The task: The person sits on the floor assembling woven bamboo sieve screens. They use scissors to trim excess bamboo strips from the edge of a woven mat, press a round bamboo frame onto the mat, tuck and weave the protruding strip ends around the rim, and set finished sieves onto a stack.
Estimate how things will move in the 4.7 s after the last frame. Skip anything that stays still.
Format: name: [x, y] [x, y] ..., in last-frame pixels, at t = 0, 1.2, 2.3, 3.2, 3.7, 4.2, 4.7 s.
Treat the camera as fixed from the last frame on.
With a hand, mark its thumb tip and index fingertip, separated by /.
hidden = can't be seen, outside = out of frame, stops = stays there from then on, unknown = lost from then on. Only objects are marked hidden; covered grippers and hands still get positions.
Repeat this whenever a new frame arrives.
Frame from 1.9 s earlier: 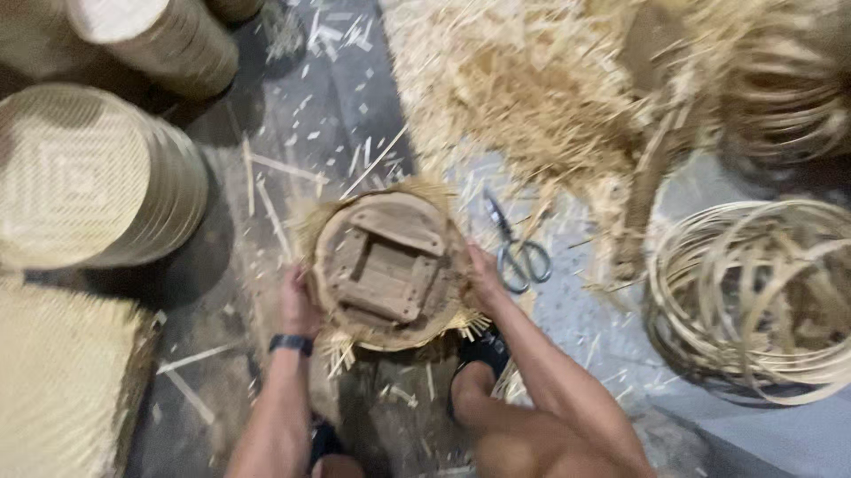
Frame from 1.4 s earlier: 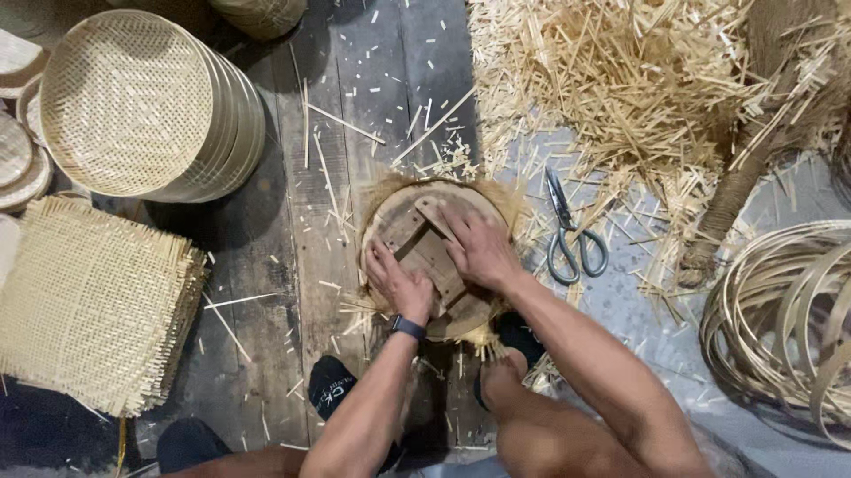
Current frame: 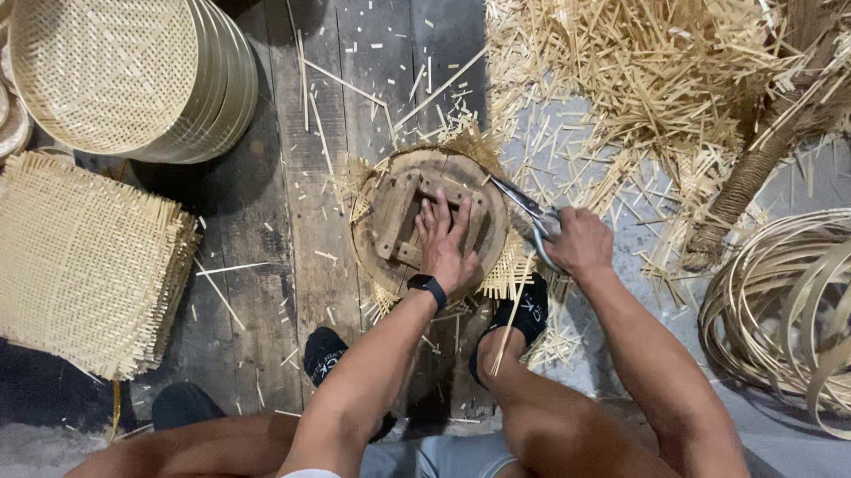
round wooden mold: [429, 223] [420, 229] [418, 237] [414, 235] stops
metal scissors: [535, 218] [506, 199] [511, 209] [515, 211] [485, 194] [490, 211] [497, 200]
round woven bamboo sieve: [429, 226] [420, 231] [418, 238] [414, 236] stops
left hand: [477, 255]/[468, 196] [476, 261]/[439, 211] [452, 282]/[429, 226] [460, 260]/[423, 198] [441, 289]/[438, 218] [463, 237]/[409, 210] [455, 271]/[425, 217]
right hand: [533, 226]/[553, 213] [519, 224]/[534, 190] [520, 228]/[537, 217] [514, 222]/[538, 202] [498, 214]/[526, 200] [501, 215]/[528, 207] [516, 208]/[527, 214]

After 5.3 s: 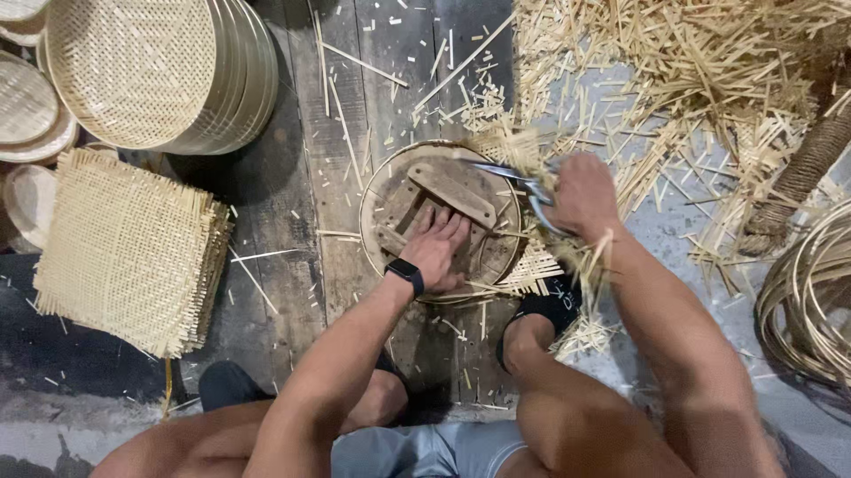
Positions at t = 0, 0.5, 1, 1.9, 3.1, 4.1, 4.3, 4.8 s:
round wooden mold: [440, 220] [439, 224] [438, 225] [440, 234] [437, 230] [449, 195] [449, 195] [487, 194]
metal scissors: [529, 183] [510, 171] [511, 168] [629, 155] stops
round woven bamboo sieve: [440, 222] [439, 225] [437, 227] [436, 240] [436, 232] [453, 193] [452, 193] [475, 158]
left hand: [457, 280]/[463, 218] [435, 285]/[465, 235] [419, 290]/[463, 245] [478, 176]/[470, 171] [383, 185]/[371, 188] [419, 267]/[417, 269] [413, 256]/[412, 261] [411, 229]/[402, 190]
right hand: [541, 196]/[558, 176] [550, 193]/[563, 183] [535, 185]/[552, 171] [633, 187]/[628, 185] [635, 189]/[632, 180] [527, 227]/[534, 228] [524, 220]/[537, 212] [559, 170]/[507, 156]

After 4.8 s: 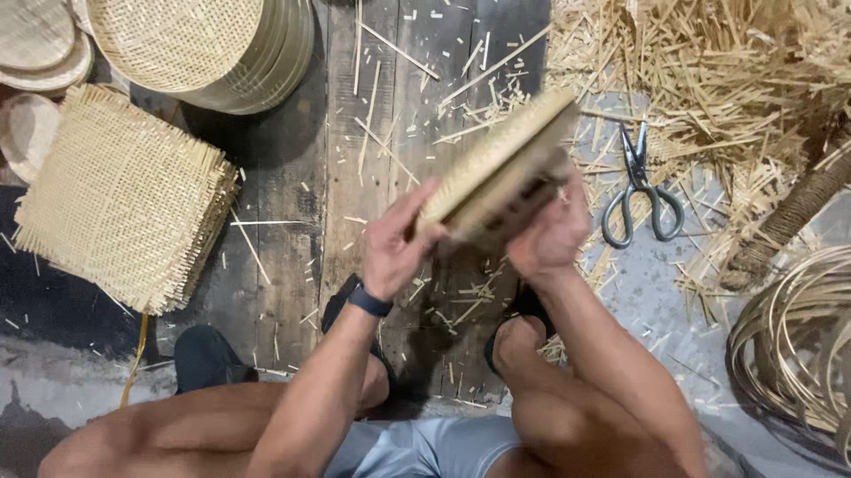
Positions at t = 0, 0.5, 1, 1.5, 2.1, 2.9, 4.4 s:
round wooden mold: [512, 190] [489, 208] [455, 185] [455, 185] [455, 185] [455, 185] hidden
round woven bamboo sieve: [495, 159] [412, 140] [454, 177] [371, 57] outside [131, 29] [131, 29]
square woven bamboo mat: [120, 197] [120, 197] [120, 197] [120, 197] [120, 197] [112, 186] [461, 183]
left hand: [428, 216]/[423, 178] [295, 97]/[310, 109] [452, 176]/[435, 136] [359, 176]/[376, 163] [233, 74]/[240, 51] [199, 212]/[188, 213] [383, 202]/[371, 196]
right hand: [576, 180]/[526, 162] [552, 216]/[513, 204] [541, 267]/[526, 266] [538, 253]/[524, 256] [537, 251]/[526, 258] [532, 248]/[524, 253] [456, 237]/[464, 195]

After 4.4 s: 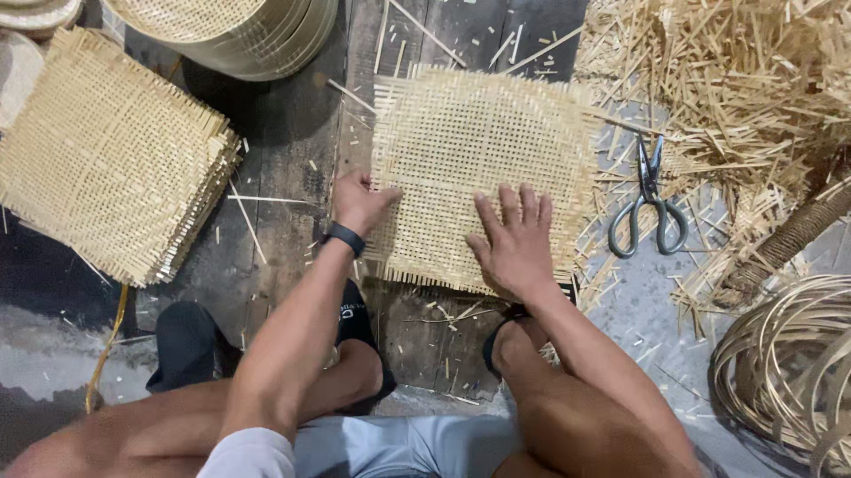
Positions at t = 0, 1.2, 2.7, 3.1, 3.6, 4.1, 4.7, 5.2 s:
thin bamboo hoop: hidden hidden [515, 208] [500, 229] [483, 184] [477, 190] [477, 189] [490, 188]
left hand: [396, 192]/[384, 184] [521, 320]/[536, 303] [377, 131]/[421, 161] [375, 158]/[383, 198] [384, 157]/[382, 146] [391, 175]/[387, 159] [396, 173]/[392, 161] [498, 108]/[499, 96]
right hand: [472, 236]/[487, 194] [640, 229]/[695, 211] [698, 287]/[734, 234] [661, 170]/[640, 206] [579, 202]/[583, 188] [564, 206]/[569, 193] [564, 202]/[568, 195] [429, 273]/[437, 226]

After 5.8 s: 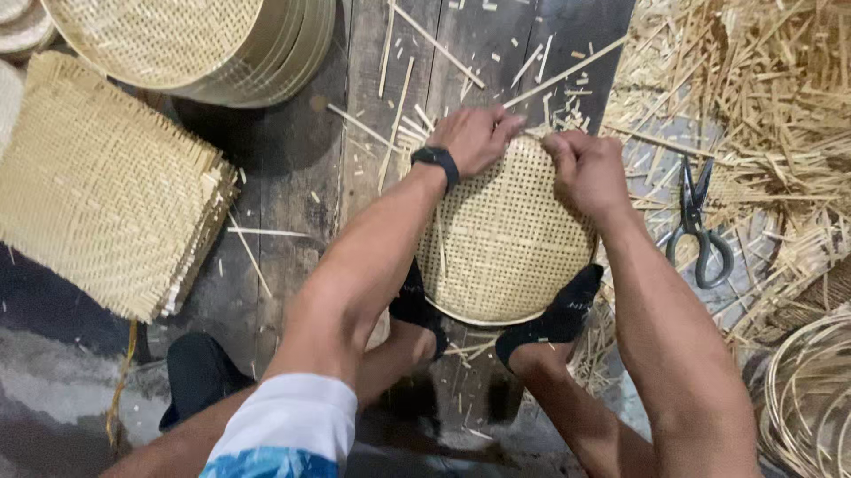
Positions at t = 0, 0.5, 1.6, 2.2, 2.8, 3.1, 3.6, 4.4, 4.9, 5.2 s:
metal scissors: [691, 223] [691, 223] [691, 223] [691, 223] [691, 223] [683, 228] [645, 294] [600, 260] [616, 255] [607, 251]
square woven bamboo mat: [503, 223] [497, 228] [496, 224] [490, 217] [498, 239] [500, 242] [492, 229] [494, 242] stops
thin bamboo hoop: [503, 226] [497, 228] [496, 222] [490, 216] [498, 239] [500, 242] [492, 229] [493, 242] stops
left hand: [517, 121]/[505, 131] [519, 119]/[489, 134] [417, 191]/[407, 173] [383, 159]/[412, 176] [404, 182]/[408, 195] [540, 218]/[470, 187] [543, 259]/[537, 211] [527, 276]/[543, 228] [511, 294]/[546, 253] [513, 299]/[532, 256]
right hand: [549, 142]/[546, 146] [587, 168]/[570, 194] [490, 301]/[493, 263] [595, 208]/[568, 208] [612, 245]/[585, 237] [651, 256]/[699, 250] [619, 300]/[637, 293] [597, 279]/[620, 279] [611, 260]/[637, 257] [612, 264]/[628, 266]

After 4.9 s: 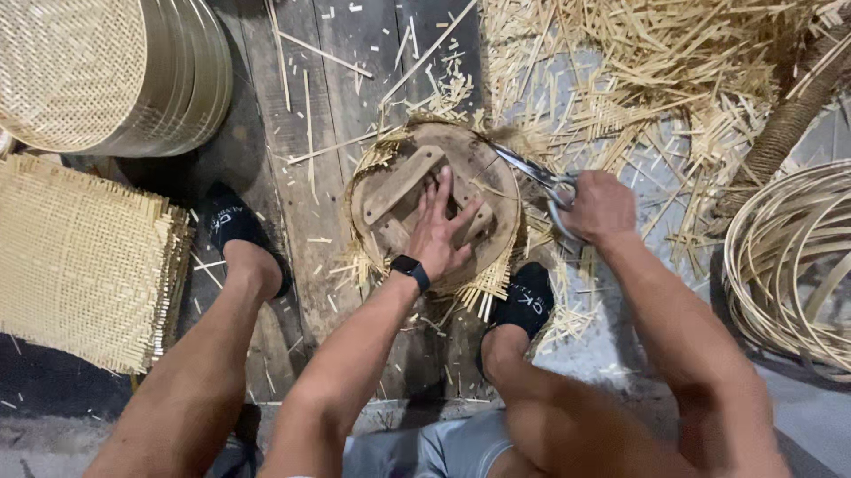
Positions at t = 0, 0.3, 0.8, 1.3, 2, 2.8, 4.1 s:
metal scissors: [548, 183] [541, 183] [543, 179] [507, 163] [524, 174] [512, 167] [495, 162]
left hand: [467, 249]/[482, 199] [470, 253]/[473, 207] [485, 242]/[446, 190] [472, 257]/[452, 196] [467, 219]/[414, 182] [472, 262]/[455, 186] [478, 258]/[443, 202]
right hand: [546, 190]/[570, 180] [551, 195]/[568, 193] [543, 200]/[569, 194] [548, 179]/[557, 167] [551, 188]/[558, 175] [523, 184]/[551, 162] [532, 184]/[549, 174]

